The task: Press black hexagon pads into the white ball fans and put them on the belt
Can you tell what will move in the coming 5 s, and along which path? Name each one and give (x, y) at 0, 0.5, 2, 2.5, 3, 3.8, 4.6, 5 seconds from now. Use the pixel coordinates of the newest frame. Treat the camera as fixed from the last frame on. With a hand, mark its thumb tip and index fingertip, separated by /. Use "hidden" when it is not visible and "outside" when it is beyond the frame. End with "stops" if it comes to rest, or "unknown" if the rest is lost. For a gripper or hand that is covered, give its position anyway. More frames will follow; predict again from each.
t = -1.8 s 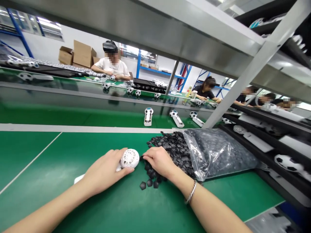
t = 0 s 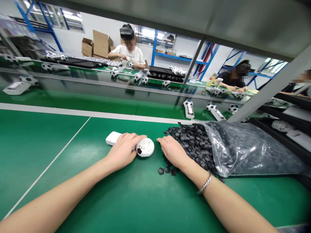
white soccer ball fan: (135, 144) (134, 143) (142, 142) (144, 144) (145, 143) (144, 144) (141, 136) (145, 142)
left hand: (133, 148)/(146, 138) (137, 152)/(148, 138) (139, 159)/(150, 144) (141, 163)/(153, 148) (146, 161)/(153, 144) (150, 167)/(151, 147) (136, 147)/(137, 134) (136, 153)/(141, 138)
right hand: (161, 145)/(156, 143) (150, 154)/(149, 154) (163, 147)/(157, 148) (151, 157)/(148, 156) (147, 157)/(152, 155) (168, 137)/(165, 137) (164, 142)/(163, 143) (162, 167)/(160, 169)

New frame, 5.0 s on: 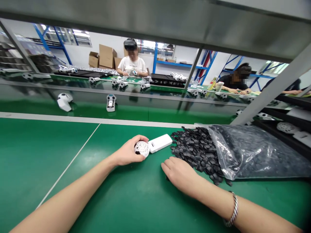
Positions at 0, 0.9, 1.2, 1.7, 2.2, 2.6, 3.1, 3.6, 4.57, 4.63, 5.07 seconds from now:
white soccer ball fan: (152, 146) (151, 146) (149, 146) (148, 145) (152, 123) (168, 102) (170, 105) (171, 105) stops
white soccer ball fan: (111, 102) (111, 102) (111, 102) (111, 102) (111, 102) (145, 104) (154, 103) (156, 102) (155, 104) (155, 104) (158, 105)
left hand: (143, 157)/(148, 142) (144, 158)/(149, 145) (145, 158)/(150, 145) (146, 157)/(150, 146) (140, 120)/(140, 121) (143, 104)/(141, 105) (153, 107)/(152, 108) (156, 111)/(154, 108) (156, 111)/(155, 109) (156, 111)/(155, 109) (159, 113)/(158, 110)
right hand: (168, 170)/(167, 173) (154, 156)/(150, 156) (151, 156)/(150, 157) (148, 156)/(152, 154) (161, 136)/(160, 131) (168, 109)/(166, 108) (170, 112)/(168, 111) stops

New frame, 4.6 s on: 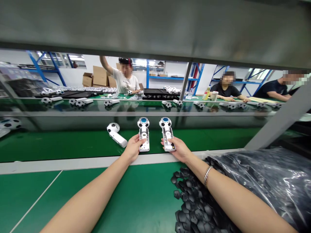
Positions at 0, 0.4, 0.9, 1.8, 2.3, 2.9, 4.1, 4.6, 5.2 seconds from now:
white soccer ball fan: (167, 135) (168, 134) (173, 135) (198, 139) stops
white soccer ball fan: (143, 135) (148, 135) (151, 137) (172, 145) stops
white soccer ball fan: (116, 135) (116, 135) (116, 135) (112, 167) (106, 160) (107, 161) (102, 158) (104, 156) (134, 133)
white soccer ball fan: (9, 126) (9, 126) (9, 126) (9, 126) (9, 126) (9, 126) (80, 131) (73, 137) (71, 139)
left hand: (148, 139)/(147, 135) (151, 141)/(151, 135) (159, 151)/(159, 136) (113, 148)/(113, 145) (110, 145)/(106, 140) (105, 140)/(105, 136) (99, 133)/(104, 133) (105, 140)/(106, 137) (108, 140)/(108, 135)
right hand: (167, 139)/(166, 137) (168, 139)/(166, 138) (171, 135)/(172, 131) (111, 170)/(115, 169) (115, 167)/(112, 166) (113, 165)/(114, 166) (116, 161)/(117, 162) (121, 156)/(119, 160) (142, 135)/(142, 138)

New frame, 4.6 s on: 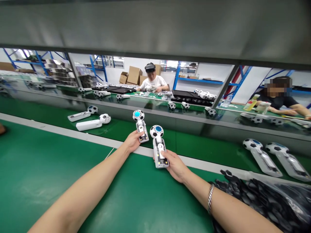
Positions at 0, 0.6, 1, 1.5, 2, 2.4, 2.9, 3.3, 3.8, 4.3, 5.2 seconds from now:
white soccer ball fan: (159, 146) (176, 133) (188, 134) (204, 140) stops
white soccer ball fan: (141, 126) (143, 127) (145, 128) (148, 129) (146, 131) stops
white soccer ball fan: (93, 122) (93, 122) (93, 122) (93, 122) (122, 128) (131, 130) (136, 129) (143, 129) (152, 131) (159, 132) (174, 135)
white soccer ball fan: (83, 114) (83, 114) (83, 114) (83, 114) (83, 114) (83, 114) (83, 114) (83, 114) (83, 114) (83, 114) (149, 126)
left hand: (145, 132)/(145, 129) (147, 133)/(147, 128) (148, 134)/(148, 129) (150, 133)/(149, 131) (127, 132)/(124, 123) (127, 137)/(130, 132) (136, 139)/(137, 134) (139, 141)/(141, 133) (149, 144)/(149, 135) (157, 146)/(157, 137) (146, 134)/(145, 128)
right hand: (161, 150)/(157, 152) (177, 136)/(175, 138) (183, 143)/(183, 136) (155, 178)/(151, 164) stops

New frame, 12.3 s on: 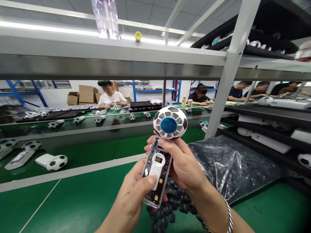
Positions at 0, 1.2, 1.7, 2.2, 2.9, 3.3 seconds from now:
white soccer ball fan: hidden (145, 161) (139, 136) (130, 135) stops
white soccer ball fan: (52, 162) (52, 162) (52, 162) (52, 162) (111, 141) (124, 139)
left hand: (158, 174)/(163, 165) (169, 174)/(166, 167) (143, 139)/(144, 141) (109, 140)/(108, 136) (111, 148)/(112, 148) (129, 150)/(140, 150)
right hand: (160, 138)/(155, 139) (167, 128)/(164, 125) (174, 123)/(173, 116) (170, 131)/(166, 121) (166, 141)/(162, 123) (132, 152)/(130, 147)

